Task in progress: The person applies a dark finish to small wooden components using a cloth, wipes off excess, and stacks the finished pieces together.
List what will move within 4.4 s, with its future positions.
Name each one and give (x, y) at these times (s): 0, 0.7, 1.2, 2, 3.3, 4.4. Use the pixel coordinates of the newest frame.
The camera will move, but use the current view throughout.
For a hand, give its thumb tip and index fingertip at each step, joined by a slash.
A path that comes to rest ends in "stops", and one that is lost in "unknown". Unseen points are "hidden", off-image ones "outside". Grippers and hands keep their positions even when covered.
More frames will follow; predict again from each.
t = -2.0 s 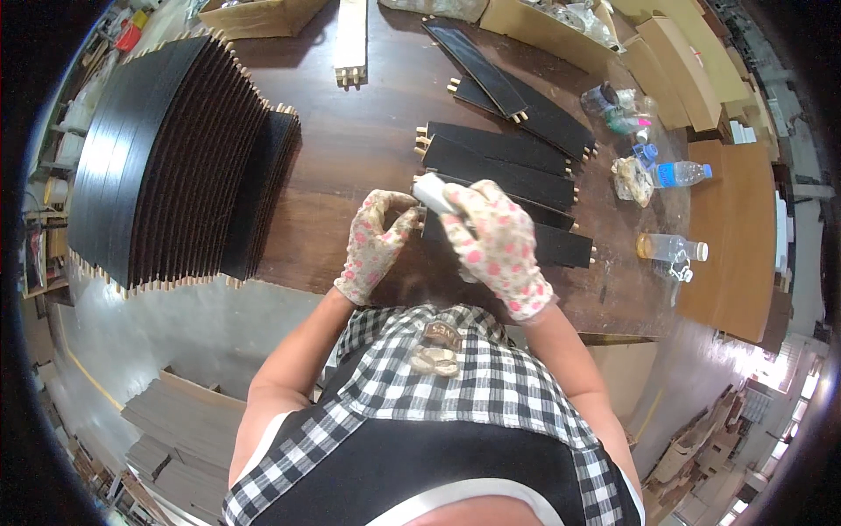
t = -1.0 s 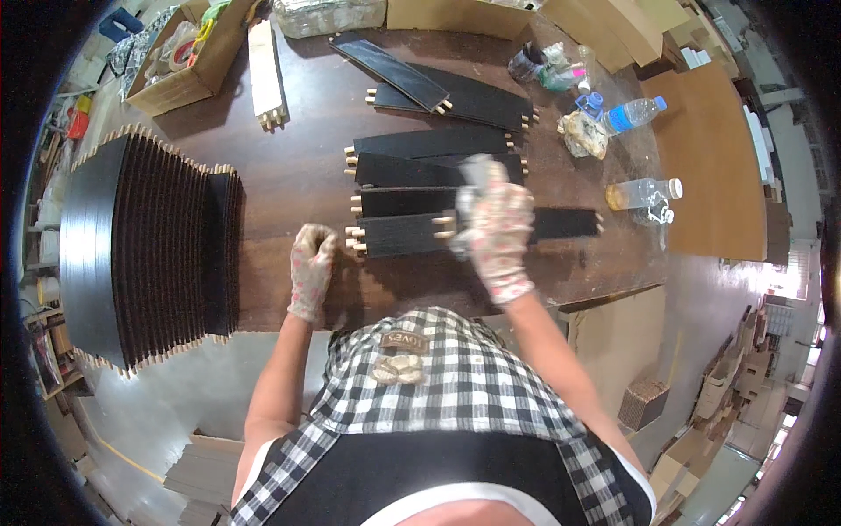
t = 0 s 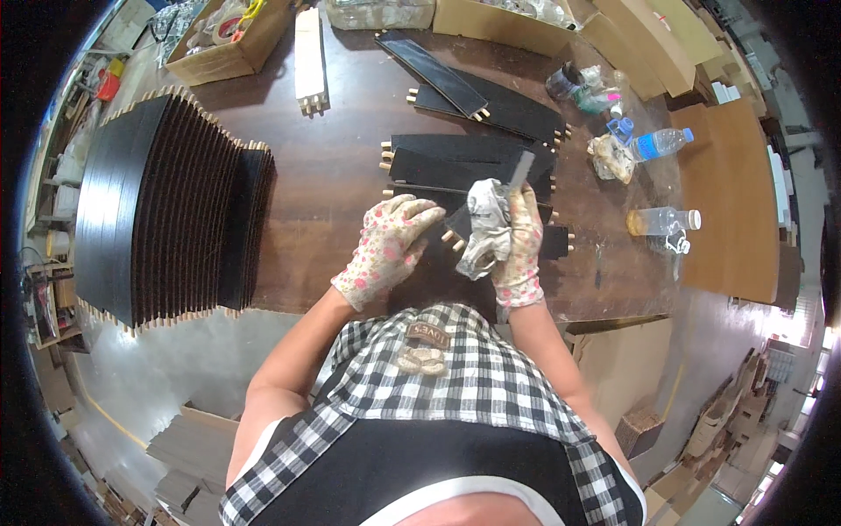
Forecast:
grey sanding block: (522, 172) (510, 182) (601, 213) (567, 169) (557, 232) (576, 199)
stained white cloth: (484, 229) (489, 252) (574, 257) hidden (548, 274) (560, 231)
black wooden slat with dowels: (499, 197) (501, 192) (500, 187) (486, 237) stops
left hand: (426, 236)/(437, 202) (484, 236)/(478, 220) (490, 220)/(481, 176) (436, 267)/(458, 221) (438, 256)/(458, 206) (442, 255)/(460, 212)
right hand: (515, 186)/(509, 172) (511, 211)/(519, 174) (598, 226)/(600, 213) (558, 187)/(593, 162) (560, 250)/(569, 232) (570, 212)/(592, 194)

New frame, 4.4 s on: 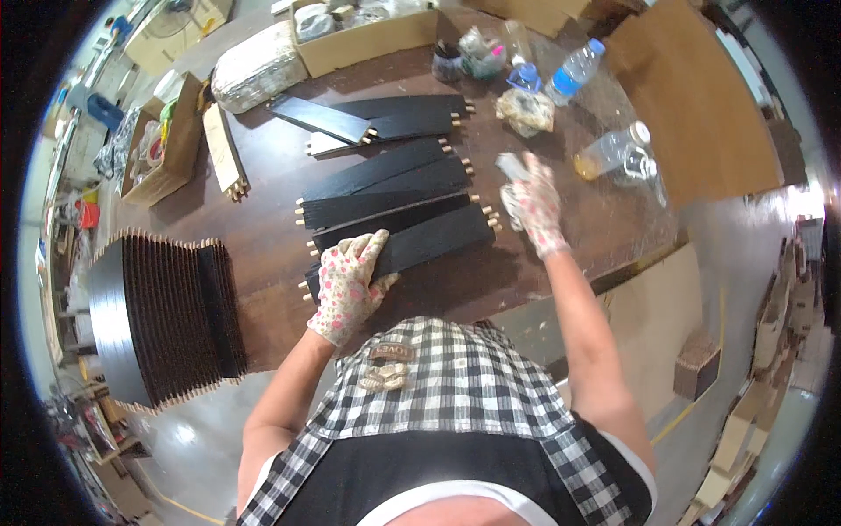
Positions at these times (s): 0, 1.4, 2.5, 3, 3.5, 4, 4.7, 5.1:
grey sanding block: (513, 168) (347, 252) (520, 238) (378, 195) (533, 155) (514, 155) (452, 171) (520, 195)
stained white cloth: (510, 206) (421, 263) hidden (390, 236) (523, 203) (509, 210) (456, 216) (521, 245)
black wooden slat with dowels: (413, 246) (384, 260) (389, 257) (398, 255) (269, 251) (221, 304) (218, 311) (218, 311)
black wooden slat with dowels: (421, 250) (421, 250) (421, 250) (421, 250) (421, 250) (421, 250) (399, 256) (417, 248)
left hand: (386, 277)/(383, 233) (412, 307)/(425, 288) (307, 262)/(313, 254) (407, 279)/(387, 232) (292, 279)/(252, 253) (228, 310)/(208, 300) (349, 288)/(335, 270) (365, 290)/(346, 252)
right hand: (512, 184)/(529, 156) (372, 250)/(356, 235) (539, 249)/(535, 232) (395, 216)/(401, 172) (530, 177)/(549, 145) (520, 173)/(535, 139) (452, 191)/(473, 156) (532, 211)/(536, 191)

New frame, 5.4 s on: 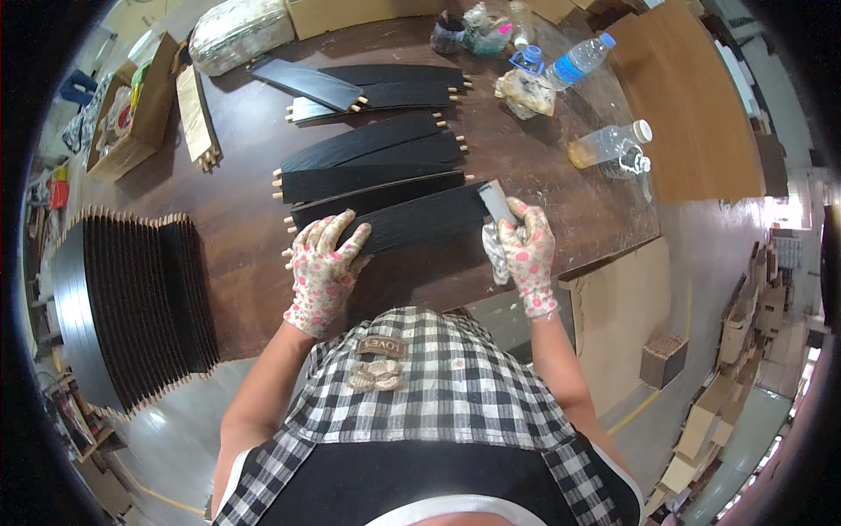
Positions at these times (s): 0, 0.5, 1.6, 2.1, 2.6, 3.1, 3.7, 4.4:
grey sanding block: (497, 203) (498, 212) (479, 202) (384, 254) (378, 152) (533, 136) (445, 198) (512, 182)
stained white cloth: (495, 250) (491, 258) (509, 244) (449, 224) (383, 204) (518, 183) (488, 234) (544, 223)
black wooden slat with dowels: (405, 222) (408, 220) (380, 233) (391, 228) (393, 229) (393, 229) (374, 234) (380, 237)
left hand: (361, 259)/(366, 227) (357, 260)/(362, 229) (305, 245)/(304, 225) (312, 242)/(318, 232) (411, 254)/(392, 197) (361, 256)/(348, 211) (358, 280)/(371, 257) (342, 281)/(353, 261)
right hand: (504, 224)/(510, 205) (503, 233)/(512, 210) (504, 218)/(493, 195) (414, 256)/(399, 248) (388, 181)/(407, 131) (536, 150)/(553, 124) (475, 206)/(465, 186) (530, 193)/(525, 174)

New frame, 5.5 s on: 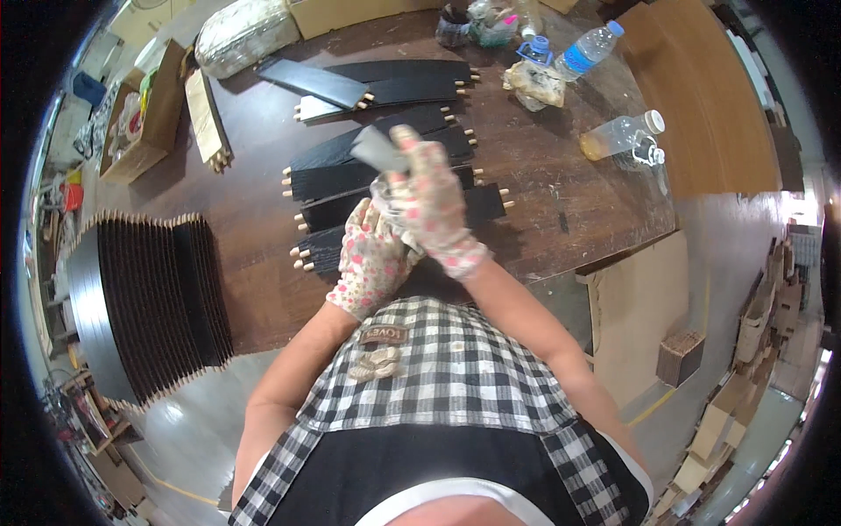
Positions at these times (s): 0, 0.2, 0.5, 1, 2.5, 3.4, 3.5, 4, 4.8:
grey sanding block: (377, 150) (440, 141) (532, 156) (516, 218) (353, 220) (502, 248) (524, 242) (546, 193) (488, 198)
stained white cloth: (390, 205) (443, 202) (531, 219) (518, 276) (386, 252) (496, 290) (510, 287) (528, 245) (496, 256)
black wooden slat with dowels: (410, 229) (407, 231) (410, 227) (389, 224) (198, 285) stops
black wooden slat with dowels: hidden hidden hidden hidden (398, 232) (402, 223) (402, 218) (379, 196) (392, 230)
left hand: (416, 250)/(403, 200) (385, 258)/(373, 205) (377, 261)/(369, 207) (379, 255)/(373, 202) (335, 277)/(330, 264) (358, 257)/(360, 211) (360, 252)/(361, 205) (370, 239)/(370, 205) (383, 256)/(394, 238)
right hand: (395, 172)/(403, 131) (450, 165)/(463, 127) (542, 173)/(546, 154) (530, 237)/(528, 216) (376, 232)/(370, 217) (508, 268)/(515, 249) (527, 262)/(532, 249) (551, 214)/(558, 197) (497, 217)/(503, 197)

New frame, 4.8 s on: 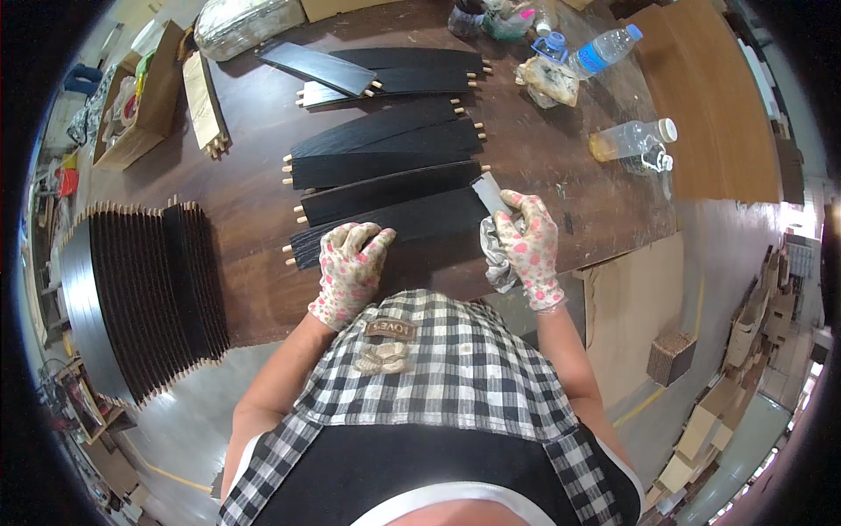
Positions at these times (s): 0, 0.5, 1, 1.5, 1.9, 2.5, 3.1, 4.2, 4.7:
grey sanding block: (490, 195) (474, 200) (323, 223) (424, 231) (363, 258) (349, 159) (431, 155) (577, 124) (541, 116)
stained white cloth: (497, 254) (500, 250) hidden hidden hidden hidden (496, 198) (534, 180) (508, 181)
black wooden slat with dowels: (392, 225) (380, 225) (388, 221) (371, 231) (383, 227) (395, 225) (393, 223) (195, 262) (188, 272)
left hand: (382, 251)/(393, 234) (388, 271)/(403, 251) (409, 269)/(420, 252) (295, 227)/(297, 211) (311, 230)/(316, 221) (400, 239)/(384, 188) (409, 255)/(381, 196) (225, 265)/(185, 252) (202, 273)/(177, 265)
right hand: (499, 215)/(506, 194) (497, 221)/(494, 198) (346, 220)/(337, 213) (448, 234)/(443, 226) (391, 257)/(380, 252) (376, 175)/(382, 136) (443, 175)/(454, 137) (576, 146)/(582, 130) (544, 140)/(550, 119)

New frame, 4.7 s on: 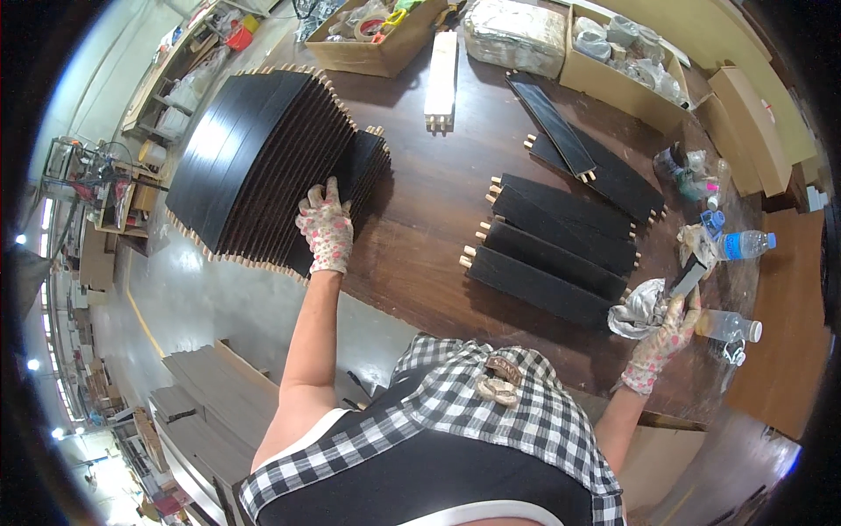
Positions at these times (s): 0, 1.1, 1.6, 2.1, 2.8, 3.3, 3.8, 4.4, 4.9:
grey sanding block: (687, 276) (685, 270) (670, 276) (636, 269) (673, 279) (517, 252) (658, 328) (586, 246) (609, 340)
stained white cloth: (639, 310) (625, 300) (580, 280) (587, 302) (629, 313) (526, 293) (654, 358) (619, 362) (589, 365)
left hand: (345, 205)/(330, 180) (481, 201)/(485, 165) (573, 293)/(581, 274) (582, 325)/(584, 285) (536, 335)/(562, 321) (484, 289)/(492, 282) (479, 290)/(488, 278) (480, 286)/(491, 267) (478, 282)/(488, 264)
right hand: (681, 295)/(690, 282) (673, 289)/(682, 272) (647, 300)/(665, 269) (623, 287)/(642, 268) (658, 292)/(661, 275) (529, 274)/(537, 245) (656, 337)/(666, 321) (585, 271)/(595, 258) (603, 358)/(619, 344)

